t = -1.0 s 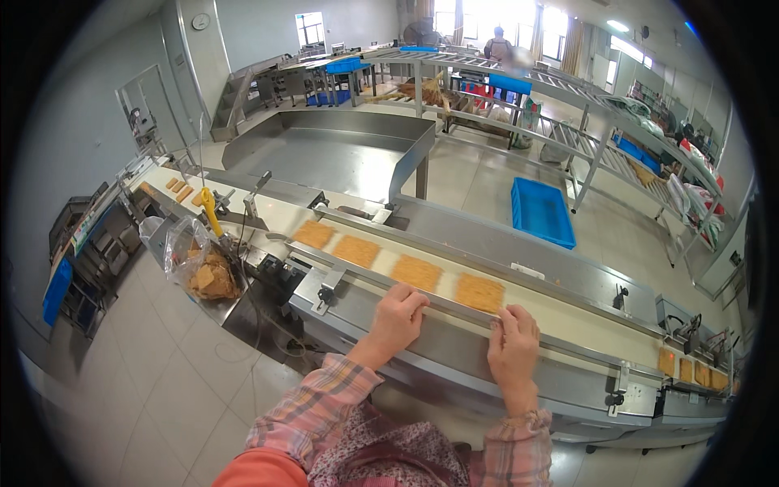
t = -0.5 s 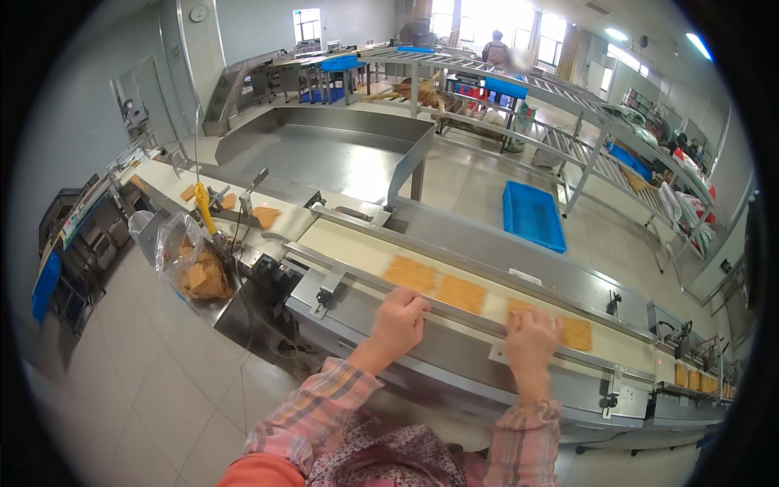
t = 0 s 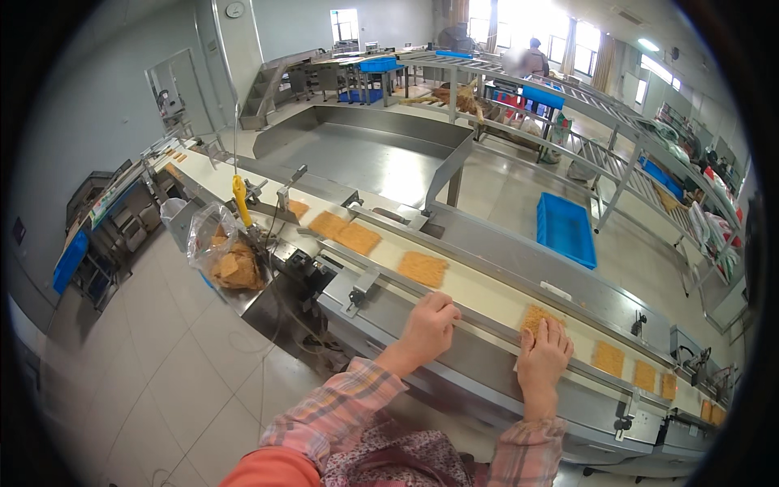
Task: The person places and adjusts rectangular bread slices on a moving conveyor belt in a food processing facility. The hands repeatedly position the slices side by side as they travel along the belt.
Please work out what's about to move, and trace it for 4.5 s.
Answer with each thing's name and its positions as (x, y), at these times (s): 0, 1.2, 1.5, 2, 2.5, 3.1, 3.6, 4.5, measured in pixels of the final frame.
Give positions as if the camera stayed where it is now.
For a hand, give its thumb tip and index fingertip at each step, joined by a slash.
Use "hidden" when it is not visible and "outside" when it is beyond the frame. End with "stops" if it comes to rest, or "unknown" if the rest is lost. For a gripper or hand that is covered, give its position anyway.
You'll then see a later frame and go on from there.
rectangular golden bread slice: hidden hidden hidden hidden (355, 238) (522, 316) (599, 352) hidden
right hand: (525, 332)/(540, 321) (526, 333)/(530, 318) (527, 332)/(530, 317) (526, 338)/(529, 325) (524, 341)/(527, 327) (510, 332)/(523, 317) (519, 335)/(530, 321) (533, 330)/(552, 315)

